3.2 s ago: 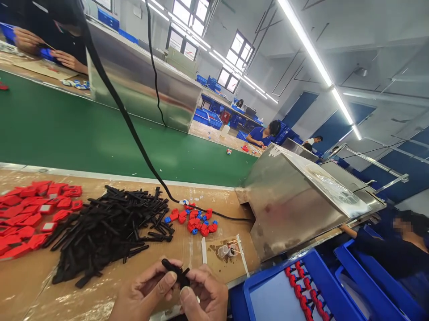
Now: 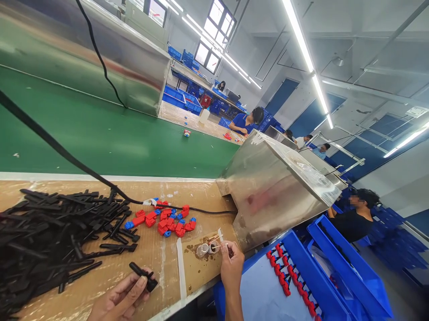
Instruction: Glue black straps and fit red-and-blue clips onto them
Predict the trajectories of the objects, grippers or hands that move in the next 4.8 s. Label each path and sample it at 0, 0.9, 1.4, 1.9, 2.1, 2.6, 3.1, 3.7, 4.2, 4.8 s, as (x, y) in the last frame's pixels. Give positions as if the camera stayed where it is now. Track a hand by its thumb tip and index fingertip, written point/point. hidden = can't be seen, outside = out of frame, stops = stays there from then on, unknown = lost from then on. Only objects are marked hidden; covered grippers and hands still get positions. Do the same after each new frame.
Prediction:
black plastic strap: hidden (166, 268) (183, 273) (178, 276) (175, 276) (172, 280) (171, 284) (170, 286) (161, 286) (159, 288)
wooden glue swab: (218, 246) (224, 245) (214, 274) (200, 285) (196, 292) (185, 302) (179, 306) (180, 305) (172, 311) (229, 248)
right hand: (223, 241)/(216, 246) (231, 237)/(228, 247) (224, 267)/(216, 275) (207, 282)/(198, 289) (204, 290)/(194, 300) (192, 309)/(182, 312) (183, 311)/(176, 315) (186, 311)/(179, 313) (177, 320)/outside (236, 248)/(230, 250)

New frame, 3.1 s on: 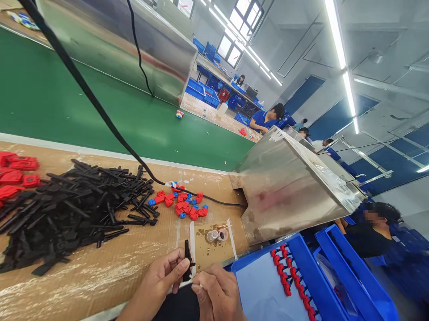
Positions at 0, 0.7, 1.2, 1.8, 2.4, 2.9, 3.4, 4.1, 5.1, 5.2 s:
black plastic strap: (187, 260) (186, 263) (178, 260) (176, 262) (165, 262) (156, 261) (146, 259) hidden (143, 257) (142, 257)
wooden glue swab: (194, 281) (194, 280) (187, 283) (239, 240) hidden hidden hidden hidden hidden hidden
red-and-blue clip: hidden hidden hidden hidden hidden hidden (179, 217) (177, 237) (169, 263) (165, 266)
left hand: (192, 257)/(186, 276) (189, 260)/(186, 277) (183, 257)/(184, 268) (179, 262)/(181, 261) (164, 259)/(170, 258) unknown
right hand: (198, 285)/(190, 288) (199, 287)/(192, 287) (191, 292)/(183, 295) (246, 240)/(239, 242) (229, 236)/(237, 225) (181, 210)/(180, 203) (175, 222)/(171, 216) (184, 230)/(178, 229) (171, 261)/(159, 260) (166, 267)/(159, 252)

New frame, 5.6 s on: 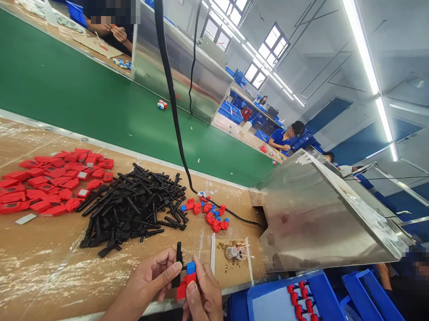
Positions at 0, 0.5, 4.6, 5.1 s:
left hand: (183, 261)/(171, 279) (186, 265)/(170, 284) (169, 231)/(180, 233) unknown
right hand: (189, 286)/(188, 260) (181, 296)/(188, 266) unknown

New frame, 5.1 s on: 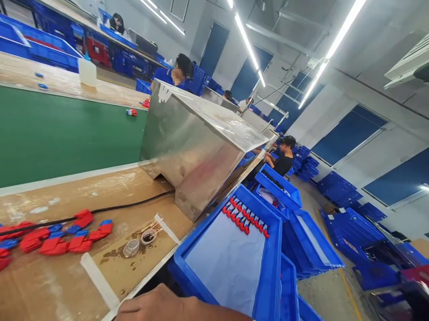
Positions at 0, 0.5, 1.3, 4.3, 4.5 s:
black plastic strap: hidden outside (55, 318) hidden (99, 298)

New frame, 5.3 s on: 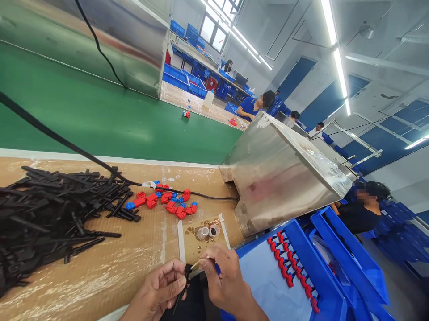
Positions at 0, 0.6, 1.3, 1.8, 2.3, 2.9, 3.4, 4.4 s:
wooden glue swab: (200, 263) (197, 263) (220, 247) (207, 268) (187, 278) (183, 279) (210, 254) (220, 231)
black plastic strap: (183, 284) (181, 286) (175, 290) (172, 291) (173, 288) (171, 288) (170, 291) (165, 286)
left hand: (191, 277)/(188, 277) (188, 278)/(186, 278) (181, 283)/(179, 272) (180, 284)/(181, 273) (178, 282)/(181, 276) (178, 278)/(180, 278) (175, 280)/(179, 278) (168, 278)/(171, 267)
right hand: (204, 260)/(200, 269) (201, 259)/(195, 266) (225, 243)/(221, 250) (213, 270)/(207, 274) (196, 281)/(183, 291) (193, 288)/(174, 294) (214, 248)/(213, 253) (220, 234)/(220, 224)

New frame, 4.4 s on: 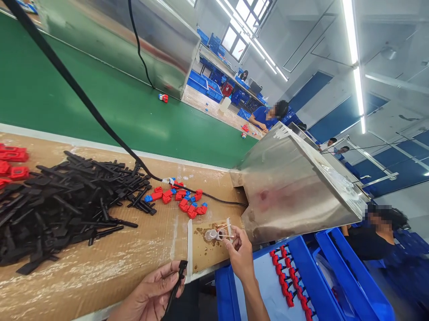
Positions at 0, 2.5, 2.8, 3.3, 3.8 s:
black plastic strap: (176, 284) hidden (131, 274) (137, 285) (144, 287)
red-and-blue clip: hidden (176, 225) (177, 237) (165, 259) (168, 263)
right hand: (227, 240)/(227, 229) (168, 227)/(166, 230) (170, 242)/(163, 242) (170, 260)/(161, 251) (170, 265)/(166, 247)

